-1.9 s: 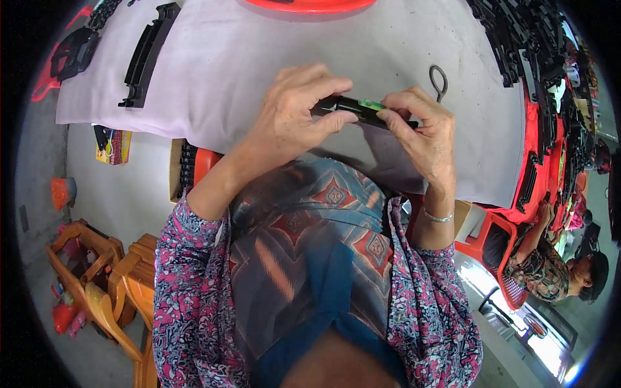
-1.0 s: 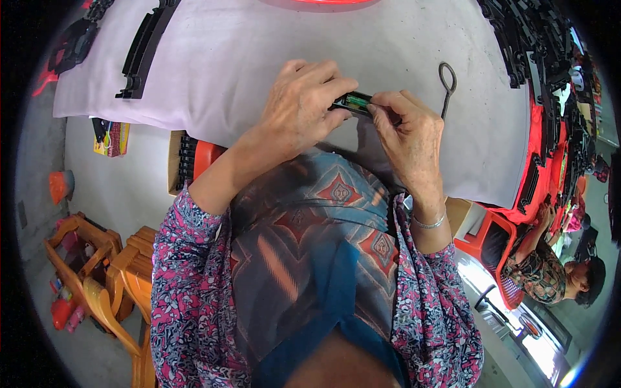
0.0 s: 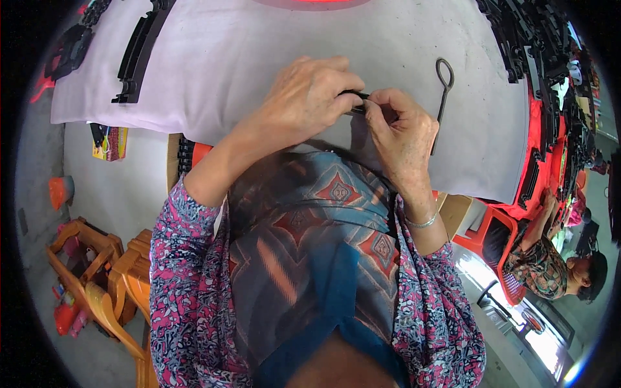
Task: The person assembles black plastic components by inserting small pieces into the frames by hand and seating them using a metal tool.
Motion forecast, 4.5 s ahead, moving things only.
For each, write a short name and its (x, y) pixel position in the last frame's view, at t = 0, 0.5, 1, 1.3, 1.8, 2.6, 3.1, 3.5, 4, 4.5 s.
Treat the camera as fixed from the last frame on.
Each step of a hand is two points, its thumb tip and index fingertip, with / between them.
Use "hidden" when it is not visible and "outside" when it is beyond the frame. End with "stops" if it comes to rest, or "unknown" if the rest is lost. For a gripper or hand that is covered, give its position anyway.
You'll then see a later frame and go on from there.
metal rod tool with loop handle: (442, 103) (442, 103) (442, 103) (442, 103) (442, 103) (443, 107) (439, 110) (478, 114) (465, 96) (444, 82)
left hand: (352, 100)/(353, 84) (353, 97)/(357, 87) (347, 92)/(348, 83) (346, 91)/(347, 82) (347, 92)/(346, 83) (324, 111)/(333, 80) (350, 112)/(360, 87) (346, 109)/(357, 97) (344, 110)/(350, 94) (346, 110)/(352, 94)
right hand: (371, 104)/(374, 106) (369, 102)/(372, 102) (375, 107)/(377, 97) (364, 121)/(364, 103) (404, 97)/(408, 88) (443, 96)/(447, 100) (436, 105)/(441, 104) (483, 112)/(477, 98) (503, 63)/(470, 92) (477, 51)/(431, 82)

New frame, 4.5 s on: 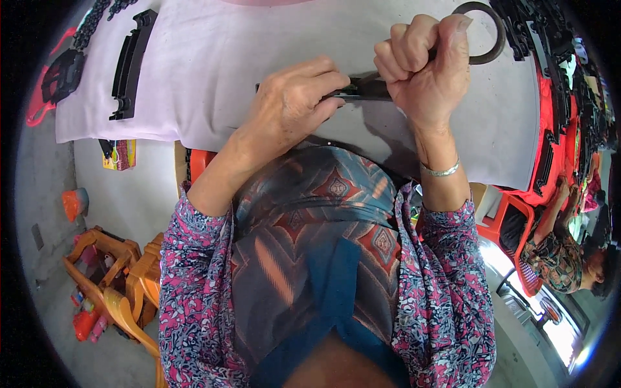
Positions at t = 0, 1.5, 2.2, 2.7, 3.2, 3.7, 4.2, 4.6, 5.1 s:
long black plastic frame: (340, 91) (341, 82) (330, 90) (329, 87) (338, 104) (338, 108) (340, 114) stops
metal rod tool with loop handle: (427, 60) (452, 61) (425, 49) (425, 48) (422, 50) (424, 57) (424, 58) (424, 58) (419, 59)
small shiny green strip: hidden (344, 85) (320, 94) (321, 99) (322, 105) (323, 111) (326, 116) (327, 118) (325, 122)
left hand: (337, 102)/(342, 85) (333, 97)/(336, 85) (311, 104)/(307, 92) (304, 102)/(300, 83) (313, 113)/(317, 96) (318, 116)/(318, 101) (320, 127)/(321, 111) (320, 128)/(323, 113) (320, 127)/(327, 113)
right hand: (469, 23)/(424, 64) (499, 34)/(457, 65) (409, 37)/(417, 42) (408, 37)/(415, 45) (406, 38)/(415, 46) (407, 46)/(414, 48) (406, 47)/(415, 50) (410, 47)/(420, 42) (355, 129)/(357, 111)

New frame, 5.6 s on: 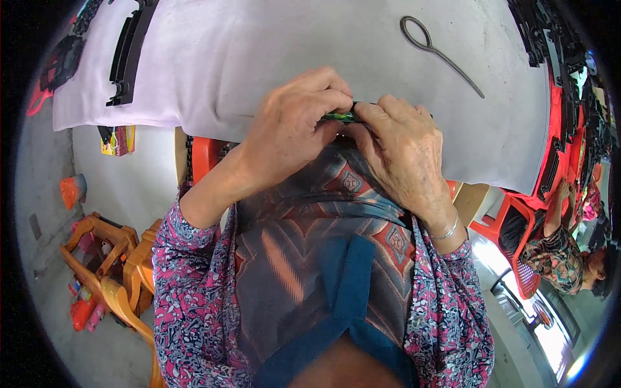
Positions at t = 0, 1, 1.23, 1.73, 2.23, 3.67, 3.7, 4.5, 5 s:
long black plastic frame: (351, 113) (346, 113) (348, 113) (345, 109) (346, 111) (330, 80) (329, 73) (350, 77) (356, 77)
small shiny green strip: (339, 116) (350, 117) (348, 117) (352, 116) (356, 115) (337, 79) (334, 76) (347, 70) (357, 71)
left hand: (335, 120)/(344, 107) (329, 127)/(334, 107) (334, 128)/(348, 106) (337, 126)/(348, 116) (337, 126)/(343, 115) (324, 144)/(318, 84) (335, 146)/(323, 79) (323, 77)/(337, 52) (343, 91)/(346, 65)
right hand: (354, 128)/(363, 122) (371, 122)/(377, 115) (367, 120)/(373, 115) (364, 119)/(370, 116) (371, 131)/(371, 117) (370, 34)/(373, 17) (359, 10)/(371, 0) (402, 108)/(402, 87) (431, 50)/(436, 41)

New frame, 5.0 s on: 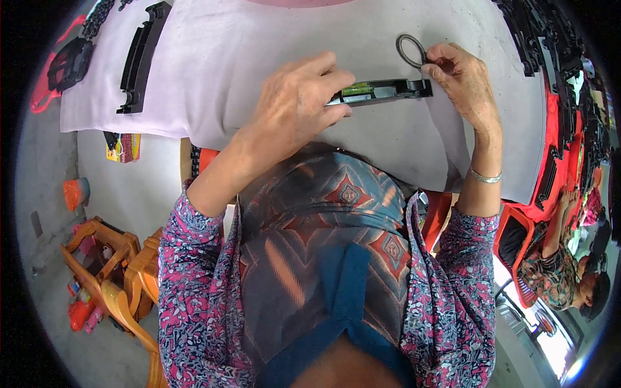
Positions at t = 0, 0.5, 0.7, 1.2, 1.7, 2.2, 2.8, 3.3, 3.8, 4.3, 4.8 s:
long black plastic frame: (354, 94) (352, 92) (357, 89) (353, 89) (353, 88) (346, 89) (346, 91) (341, 91) (350, 95) (353, 93) (356, 94)
metal rod tool with loop handle: (437, 70) (467, 62) (506, 63) (448, 57) (437, 61) (441, 60) (417, 59) (463, 63) (447, 77) (442, 71) (442, 71)
left hand: (342, 108)/(344, 83) (350, 105)/(352, 75) (359, 104)/(361, 76) (355, 103)/(355, 79) (358, 105)/(359, 74) (316, 101)/(323, 68) (316, 102)/(323, 80) (315, 105)/(321, 78) (336, 115)/(338, 79) (341, 112)/(340, 78) (344, 115)/(341, 82)
right hand: (426, 66)/(431, 56) (460, 58)/(458, 56) (526, 49)/(510, 43) (489, 32)/(453, 63) (474, 35)/(441, 69) (488, 34)/(446, 69) (454, 27)/(421, 65) (458, 29)/(455, 42) (430, 45)/(439, 48) outside outside

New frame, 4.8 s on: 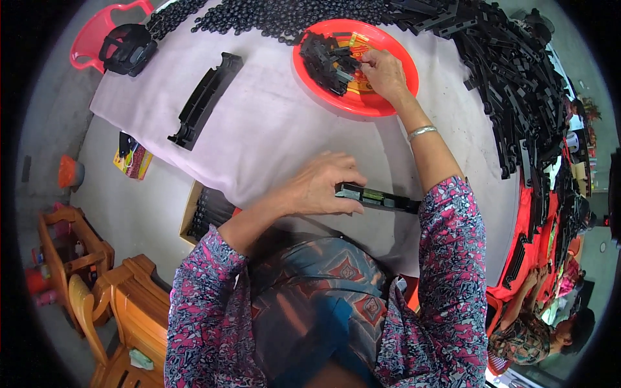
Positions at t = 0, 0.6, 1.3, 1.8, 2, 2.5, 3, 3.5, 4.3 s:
small flat dark strip: hidden (376, 78) (382, 163) (399, 183) (403, 196) (377, 200) stops
left hand: (355, 212)/(358, 185) (358, 202)/(364, 180) (369, 170)/(373, 161) (385, 197)/(390, 178) (358, 203)/(369, 176) (360, 211)/(367, 192) (357, 216)/(364, 195) stops
right hand: (362, 63)/(364, 59) (380, 86)/(384, 86) (386, 171)/(392, 163) (412, 185)/(408, 195) (414, 195)/(411, 211) (388, 198)/(391, 212) (387, 198)/(393, 210) (388, 195)/(394, 207) (392, 194)/(395, 204)

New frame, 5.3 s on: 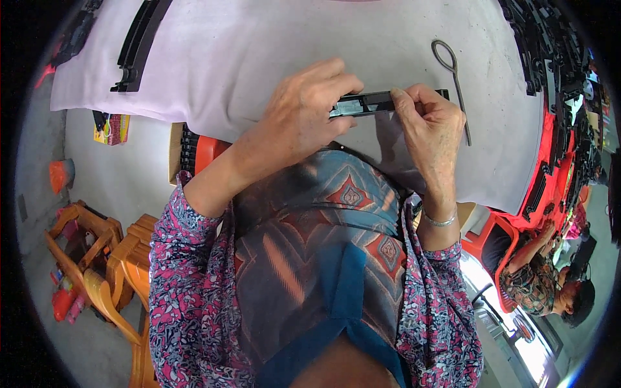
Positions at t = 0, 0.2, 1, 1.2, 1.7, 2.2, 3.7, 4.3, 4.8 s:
long black plastic frame: (359, 105) (358, 104) (370, 101) (369, 102) (368, 97) (366, 99) (359, 118) stops
metal rod tool with loop handle: (457, 87) (457, 87) (457, 87) (457, 87) (457, 87) (457, 87) (457, 89) (471, 91) (488, 117)
left hand: (349, 118)/(356, 91) (350, 116)/(357, 88) (335, 119)/(363, 104) (336, 121)/(364, 103) (342, 116)/(368, 100) (341, 120)/(357, 104) (343, 127)/(357, 120) (352, 126)/(368, 122) (347, 128)/(369, 119)
right hand: (396, 91)/(401, 105) (396, 90)/(401, 103) (396, 92)/(397, 100) (396, 93)/(396, 100) (396, 106)/(402, 94) (376, 116)/(378, 104) (454, 83)/(458, 79) (466, 77)/(462, 82) (505, 79)/(477, 105)

